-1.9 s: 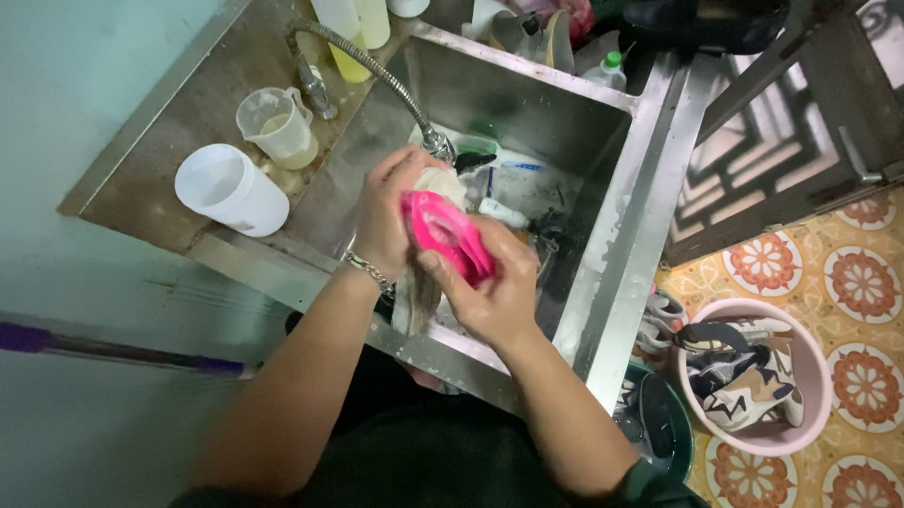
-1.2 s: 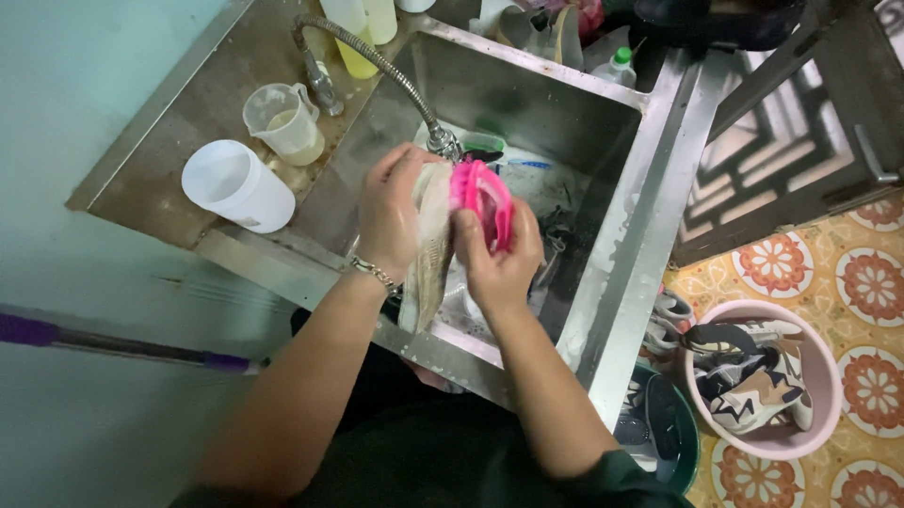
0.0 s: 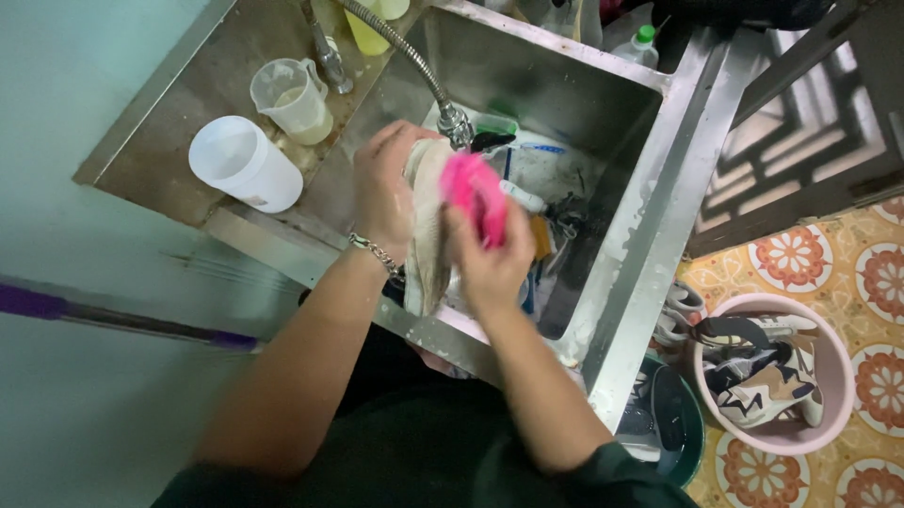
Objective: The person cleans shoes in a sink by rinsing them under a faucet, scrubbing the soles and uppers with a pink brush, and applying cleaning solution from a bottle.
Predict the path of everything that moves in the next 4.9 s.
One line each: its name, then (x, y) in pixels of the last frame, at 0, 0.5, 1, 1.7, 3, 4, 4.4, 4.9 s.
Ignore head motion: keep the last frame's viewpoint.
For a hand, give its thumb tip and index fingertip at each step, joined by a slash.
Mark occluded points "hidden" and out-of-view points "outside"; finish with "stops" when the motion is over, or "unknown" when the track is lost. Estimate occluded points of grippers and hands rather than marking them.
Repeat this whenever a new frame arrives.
black sneaker with cream sole: (428, 227) (429, 213) (425, 212) (427, 205) (429, 216) (419, 214) (416, 221) (425, 221)
pink scrub brush: (476, 198) (468, 214) (462, 215) (445, 253) (455, 262) (458, 254) (467, 213) (471, 249)
left hand: (425, 138)/(445, 147) (424, 131)/(444, 140) (417, 127)/(439, 137) (400, 138)/(432, 147) (396, 143)/(431, 157) (379, 142)/(417, 153) (384, 145)/(419, 154) (394, 143)/(428, 154)
right hand: (442, 215)/(467, 215) (435, 231)/(462, 226) (436, 229)/(460, 221) (424, 267)/(448, 238) (432, 276)/(460, 254) (435, 264)/(457, 251) (443, 224)/(464, 220) (450, 255)/(468, 250)

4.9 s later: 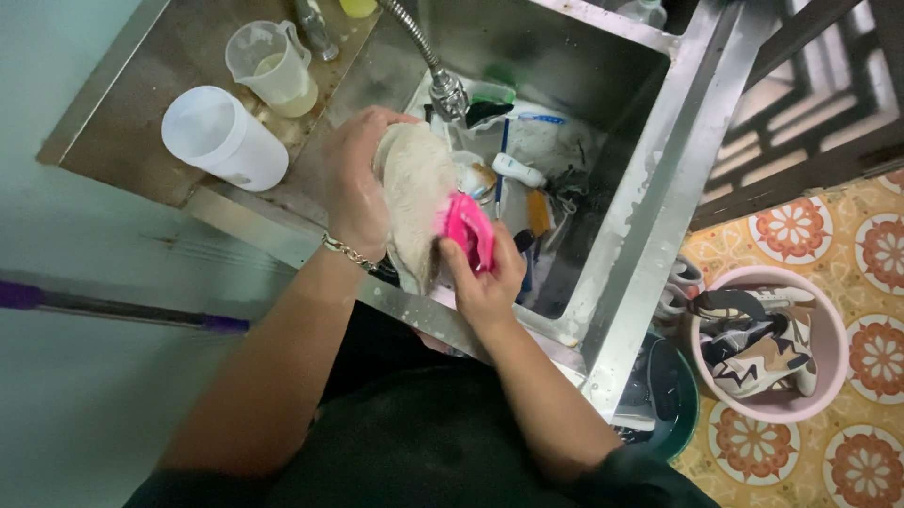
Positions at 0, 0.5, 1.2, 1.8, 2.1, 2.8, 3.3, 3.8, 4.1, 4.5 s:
black sneaker with cream sole: (418, 202) (411, 204) (405, 207) (413, 204) (405, 203) (403, 199) (407, 203) (407, 203) (415, 185) (405, 214)
pink scrub brush: (468, 230) (457, 226) (457, 239) (464, 230) (456, 193) (443, 230) (452, 229) (455, 220) (432, 215) (447, 185)
left hand: (382, 117)/(420, 129) (389, 129)/(426, 139) (363, 127)/(408, 148) (381, 119)/(424, 142) (378, 116)/(417, 139) (378, 111)/(419, 136) (389, 122)/(420, 139) (393, 128)/(425, 144) stops
right hand: (445, 237)/(464, 231) (436, 242)/(458, 231) (433, 253)/(451, 246) (443, 245)/(463, 240) (430, 211)/(450, 216) (426, 243)/(446, 225) (434, 243)/(452, 234) (420, 235)/(449, 219) (406, 234)/(434, 219) (418, 205)/(452, 204)

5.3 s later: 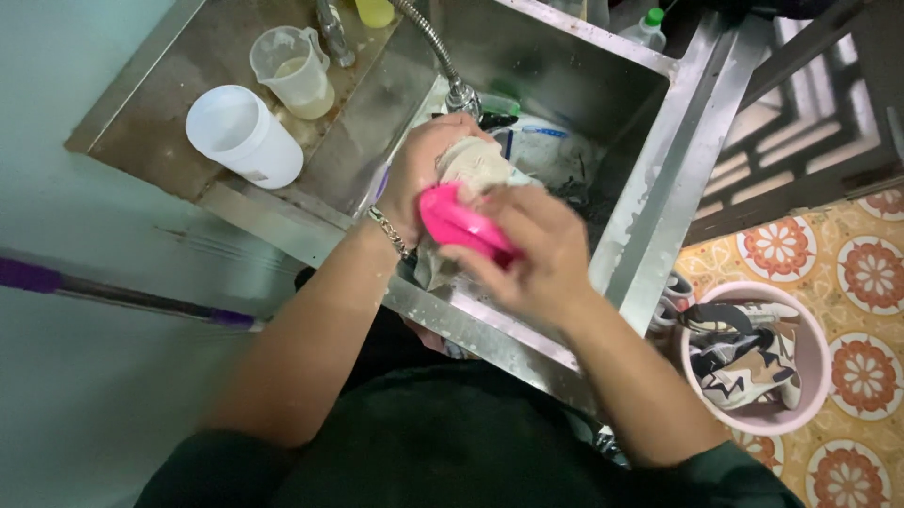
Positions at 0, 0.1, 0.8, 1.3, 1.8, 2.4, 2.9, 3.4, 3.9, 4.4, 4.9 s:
black sneaker with cream sole: (463, 181) (461, 212) (472, 224) (481, 210) (479, 208) (482, 212) (479, 213) (474, 235) (469, 243) (482, 212) (474, 208)
pink scrub brush: (463, 224) (515, 170) (518, 184) (543, 157) (542, 149) (540, 154) (530, 162) (501, 204) (494, 211) (540, 151) (532, 164)
left hand: (473, 131)/(485, 159) (478, 134)/(484, 167) (481, 130)/(499, 164) (484, 126)/(503, 161) (471, 120)/(501, 147) (478, 125)/(512, 153) (481, 129)/(508, 147) (486, 127)/(513, 143) (492, 131)/(512, 153) (494, 137)/(508, 160) (481, 121)/(474, 155)
right hand: (452, 234)/(484, 206) (478, 206)/(508, 185) (515, 205)/(517, 180) (521, 195)/(527, 173) (515, 187)/(520, 164) (511, 193)/(522, 160) (510, 193)/(505, 170) (495, 217)/(489, 193) (504, 210)/(495, 191) (519, 189)/(531, 166) (506, 196)/(492, 180)

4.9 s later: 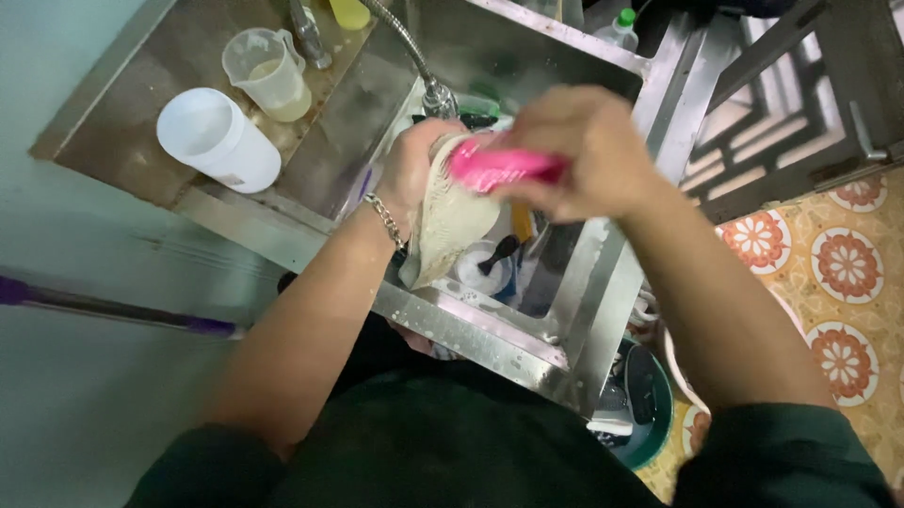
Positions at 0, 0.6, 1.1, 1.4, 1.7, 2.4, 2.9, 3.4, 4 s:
black sneaker with cream sole: (455, 210) (453, 208) (440, 209) (433, 207) (422, 205) (393, 202) (487, 216) (505, 181) (466, 191)
pink scrub brush: (507, 165) (503, 152) (478, 190) (466, 199) (458, 207) (473, 225) (541, 213) (557, 173) (511, 165)
left hand: (459, 125)/(453, 158) (444, 118)/(455, 146) (449, 123)/(445, 144) (442, 121)/(446, 142) (423, 116)/(438, 126) (357, 114)/(365, 135) (515, 127)/(527, 144) (423, 161)/(422, 156) (363, 37)/outside
right hand: (483, 197)/(469, 182) (483, 189)/(483, 170) (458, 219)/(474, 191) (445, 233)/(460, 204) (434, 231)/(453, 212) (459, 235)/(474, 217) (484, 263)/(499, 204) (509, 180)/(531, 166) (482, 179)/(494, 172)

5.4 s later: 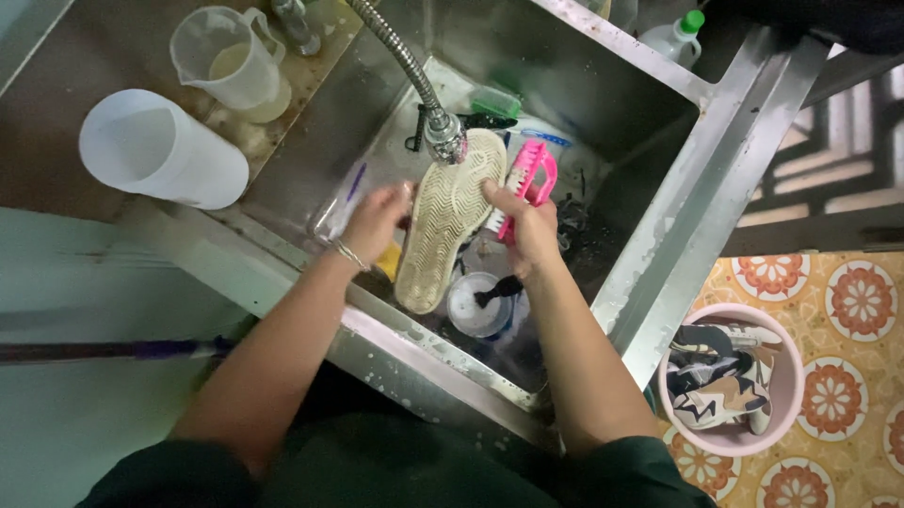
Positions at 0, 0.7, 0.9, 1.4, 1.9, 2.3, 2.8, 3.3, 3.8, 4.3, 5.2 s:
black sneaker with cream sole: (449, 216) (503, 180) (517, 188) (480, 236) (382, 253) (364, 236) (362, 230) (364, 232) (395, 253) (430, 306) (434, 355)
pink scrub brush: (524, 185) (591, 184) (606, 201) (569, 252) (528, 245) (480, 260) (494, 233) (510, 252) (486, 259) stops
small white cleaner bottle: (509, 204) (509, 204) (509, 204) (509, 204) (509, 204) (509, 204) (509, 204) (509, 204) (498, 187) (590, 259) (493, 366)
left hand: (417, 199)/(417, 185) (324, 55)/(314, 30) (327, 64)/(335, 32) (452, 340)/(393, 227) (372, 297)/(318, 263) (365, 277)/(301, 249) (365, 273)/(299, 243) (364, 273)/(302, 242) (388, 302)/(331, 258) (427, 357)/(364, 318) (433, 393)/(396, 360)
right hand: (481, 186)/(496, 179) (557, 174)/(558, 170) (578, 178)/(573, 182) (562, 219)/(541, 215) (488, 265)/(547, 232) (467, 281)/(492, 249) (487, 252)/(508, 223) (505, 267)/(524, 233) (507, 212)/(513, 188) (640, 235)/(620, 216) (467, 324)/(493, 320)

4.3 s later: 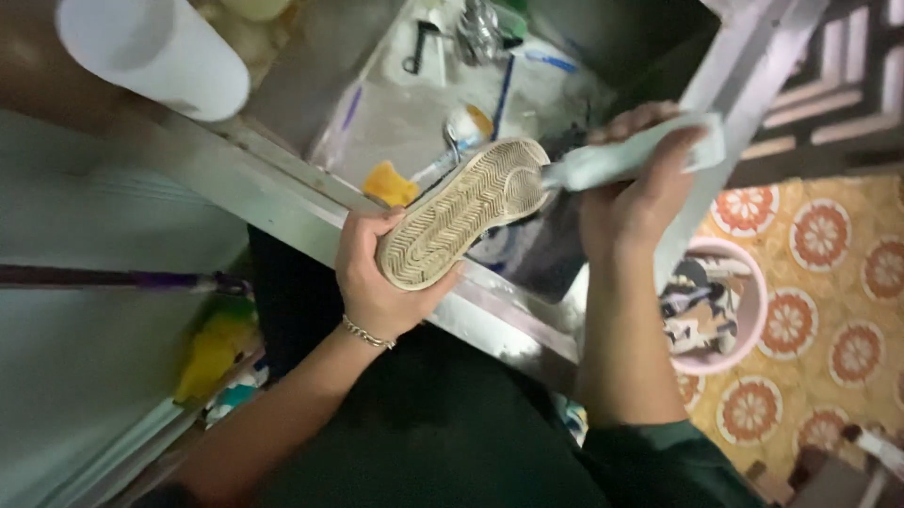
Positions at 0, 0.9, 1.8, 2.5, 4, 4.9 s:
black sneaker with cream sole: (463, 212) (464, 265) (456, 266) (467, 268) (399, 234) (477, 260)
pink scrub brush: (498, 180) (498, 180) (498, 180) (498, 180) (546, 113) (456, 311)
small white cleaner bottle: (633, 154) (535, 275) (508, 285) (563, 232) (491, 128) (491, 128)
left hand: (459, 265)/(396, 223) (461, 304)/(427, 269) (469, 299)/(428, 264) (449, 317)/(412, 272) (383, 294)/(320, 248) (441, 329)/(420, 273)
right hand: (688, 123)/(661, 111) (503, 227)/(529, 224) (465, 252)/(498, 235) (546, 211)/(575, 197) (522, 151)/(555, 127) (436, 346)/(449, 314)

